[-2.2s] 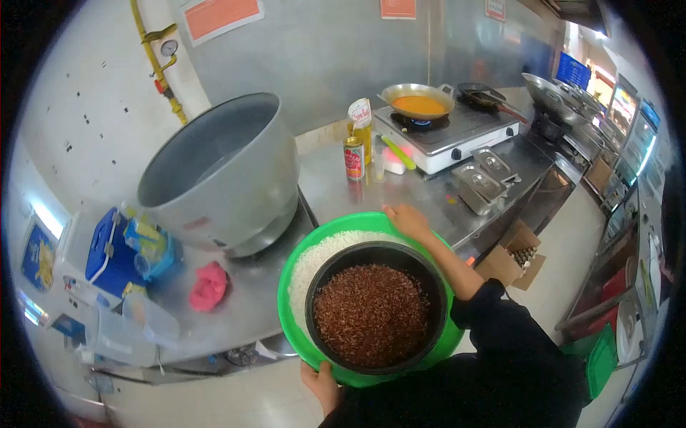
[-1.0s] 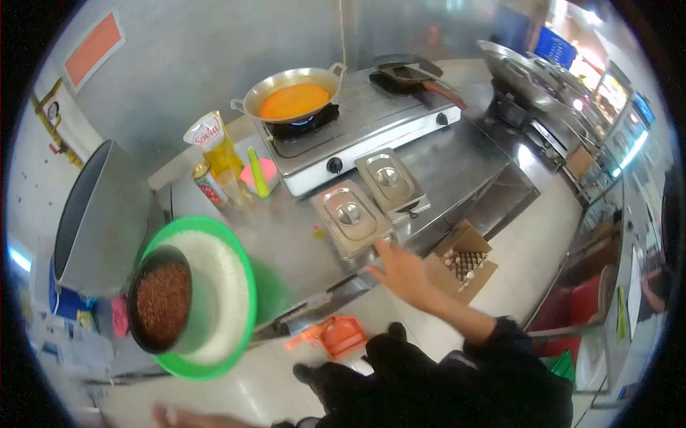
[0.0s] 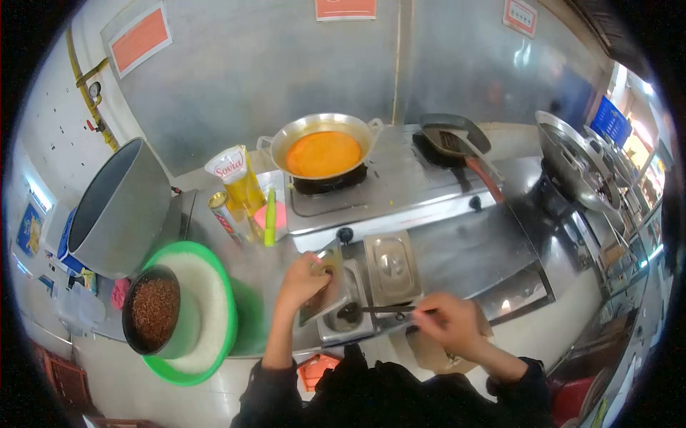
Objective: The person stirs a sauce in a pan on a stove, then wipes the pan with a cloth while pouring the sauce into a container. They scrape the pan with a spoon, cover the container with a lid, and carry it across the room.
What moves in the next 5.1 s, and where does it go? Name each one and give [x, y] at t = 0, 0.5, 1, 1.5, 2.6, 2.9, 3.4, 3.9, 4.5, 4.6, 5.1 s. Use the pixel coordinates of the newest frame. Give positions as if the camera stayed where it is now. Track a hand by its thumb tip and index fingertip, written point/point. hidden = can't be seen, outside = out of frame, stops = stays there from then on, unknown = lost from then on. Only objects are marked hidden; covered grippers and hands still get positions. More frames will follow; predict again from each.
steel container lid: [324, 284] [286, 314] stops
dark long-handled spoon: [381, 309] [341, 140] [342, 147] [321, 161] [318, 164] [342, 147] [341, 124] [341, 165] [333, 142] [330, 152] [335, 156]
left hand: [325, 274]/[317, 261] [285, 314]/[276, 304] [288, 309]/[280, 303] [259, 318]/[261, 317] [243, 374]/[228, 376] [244, 375]/[235, 371] [242, 367]/[242, 363] [247, 364]/[247, 360] stops
right hand: [418, 312]/[422, 307] [365, 145]/[359, 141] [358, 143]/[356, 142] [343, 151]/[334, 153] [341, 152]/[336, 155] [364, 132]/[356, 135] [361, 109]/[353, 112] [363, 156]/[359, 160] [344, 141]/[347, 142] [343, 149]/[345, 151] [355, 146]/[349, 148]

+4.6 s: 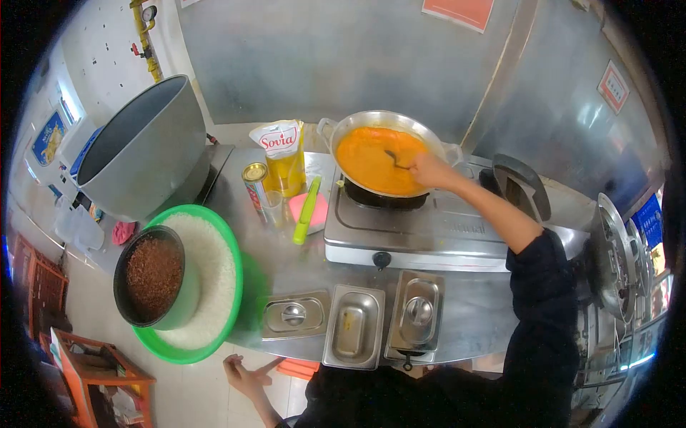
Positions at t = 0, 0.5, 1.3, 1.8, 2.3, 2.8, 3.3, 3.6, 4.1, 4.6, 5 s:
dark long-handled spoon: [398, 164] [404, 173] [396, 167] [408, 168] [421, 170] [435, 171] [437, 155] [451, 164] [429, 126] [404, 122] [409, 190]
right hand: [413, 166]/[414, 169] [430, 171]/[422, 170] [419, 162]/[415, 163] [373, 123]/[374, 122] [343, 155]/[339, 154] [465, 153]/[457, 151] [463, 132]/[454, 134] [474, 144]/[468, 146] [443, 105]/[445, 104] [420, 97]/[420, 98] [435, 180]/[437, 181]

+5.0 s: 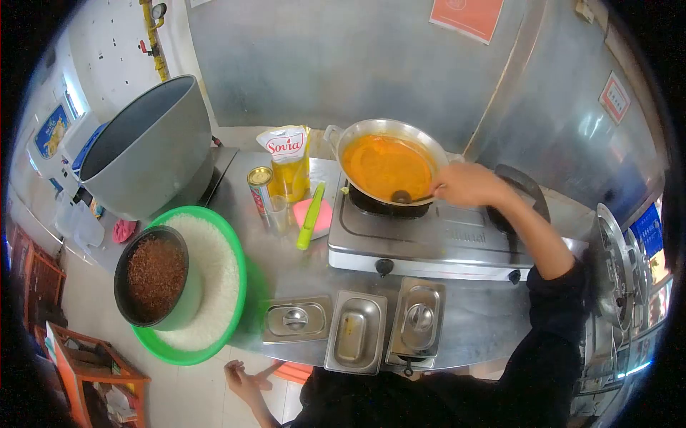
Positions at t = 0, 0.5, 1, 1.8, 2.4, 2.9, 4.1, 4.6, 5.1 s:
dark long-handled spoon: [415, 199] [366, 140] [403, 168] [424, 170] [412, 169] [433, 156] [448, 170] [448, 170] [431, 187]
left hand: [238, 366]/[239, 361] [239, 367]/[239, 364] [237, 364]/[237, 359] [235, 363]/[236, 359] [236, 364]/[237, 360] [238, 366]/[239, 361] [388, 273]/[385, 264] [387, 275]/[391, 272] [284, 345]/[287, 336]
right hand: [440, 189]/[442, 190] [375, 142]/[376, 141] [421, 171]/[425, 172] [442, 168]/[443, 168] [442, 177]/[435, 178] [462, 164]/[456, 164] [474, 192]/[469, 183] [476, 191]/[472, 182] [461, 199]/[455, 191]

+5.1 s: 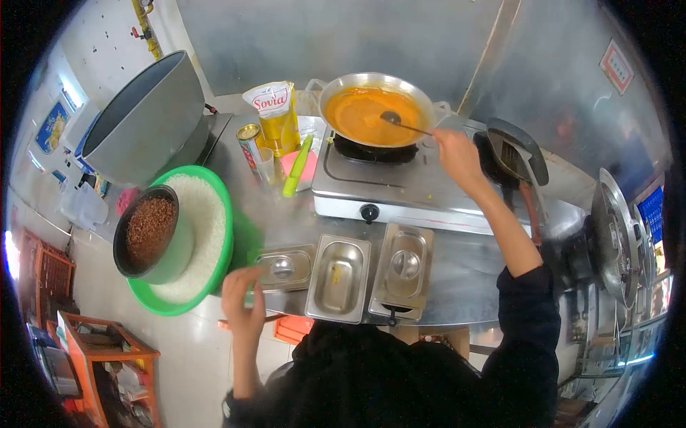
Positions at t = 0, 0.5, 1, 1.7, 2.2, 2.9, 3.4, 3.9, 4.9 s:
dark long-handled spoon: [407, 126] [379, 112] [366, 126] [381, 122] [393, 135] [406, 109] [405, 143] [401, 212] hidden
left hand: [257, 281]/[259, 270] [243, 323]/[244, 316] [246, 324]/[248, 315] [242, 326]/[244, 318] [247, 323]/[250, 315] [252, 320]/[255, 311] [272, 313]/[274, 307] [292, 336]/[288, 325] outside
right hand: [440, 138]/[434, 130] [392, 110]/[392, 110] [387, 119]/[387, 119] [394, 119]/[398, 123] [419, 124]/[413, 123] [437, 108]/[431, 106] [444, 158]/[435, 148] [447, 198]/[443, 198] outside

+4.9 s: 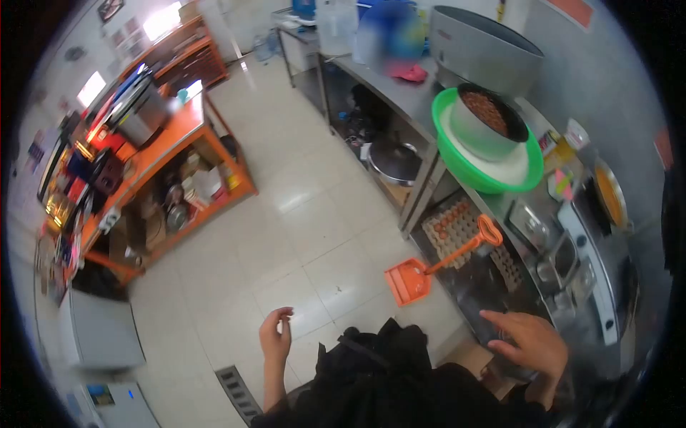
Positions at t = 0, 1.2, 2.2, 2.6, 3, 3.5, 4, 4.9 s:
pink cloth: [408, 73] [391, 74] [394, 345] [427, 417] [472, 393] [451, 400] [451, 401] [492, 397]
left hand: [288, 317]/[292, 309] [285, 159]/[288, 154] [390, 349]/[405, 345] [453, 388]/[465, 397] [508, 375]/[513, 380] [457, 387]/[459, 387] [458, 406]/[467, 401] [491, 385]/[490, 391]
right hand: [496, 342]/[489, 311] [392, 63]/[400, 64] [388, 343]/[412, 346] outside outside [453, 409]/[458, 411] [449, 410]/[469, 412] [541, 427]/[548, 420]

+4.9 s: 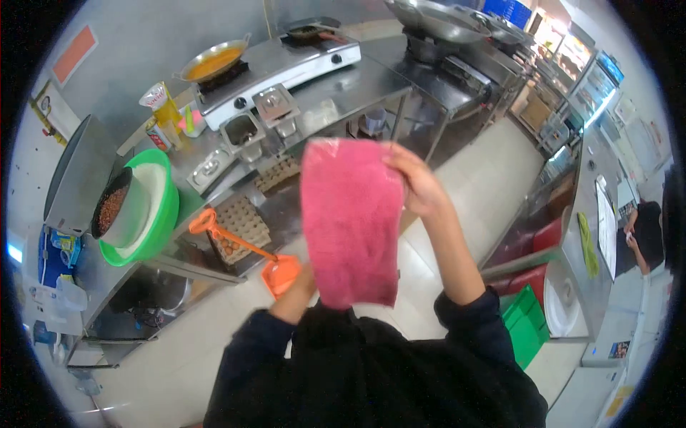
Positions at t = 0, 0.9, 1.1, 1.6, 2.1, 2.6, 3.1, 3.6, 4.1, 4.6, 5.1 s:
dark long-handled spoon: [250, 142] [250, 142] [250, 142] [250, 142] [250, 142] [250, 142] [250, 142] [250, 142] [244, 147] [237, 148] [225, 144]
pink cloth: [352, 221] [290, 92] [254, 60] [240, 72] [225, 74] [220, 75] [222, 75] [230, 69] [261, 57] [317, 53] [332, 63]
two-handled steel sauce pan: [213, 61] [213, 61] [213, 61] [213, 61] [213, 60] [213, 62] [214, 63] [216, 62] [231, 60] [271, 67] [284, 84]
left hand: [343, 220]/[355, 216] [287, 79]/[276, 71] [239, 79]/[239, 63] [187, 160]/[187, 161] [188, 152]/[188, 152] [177, 162]/[178, 162] [196, 166]/[196, 163] [224, 167]/[217, 153] [244, 160]/[236, 144] [227, 147]/[221, 149] [211, 132]/[208, 132]
right hand: [385, 155]/[377, 147] [303, 96]/[295, 98] [279, 47]/[269, 44] [255, 60]/[243, 59] [224, 69]/[225, 67] [219, 66]/[218, 80] [222, 65]/[218, 72] [230, 58]/[227, 64] [259, 47]/[257, 52] [313, 44]/[309, 53] [326, 57]/[323, 67]

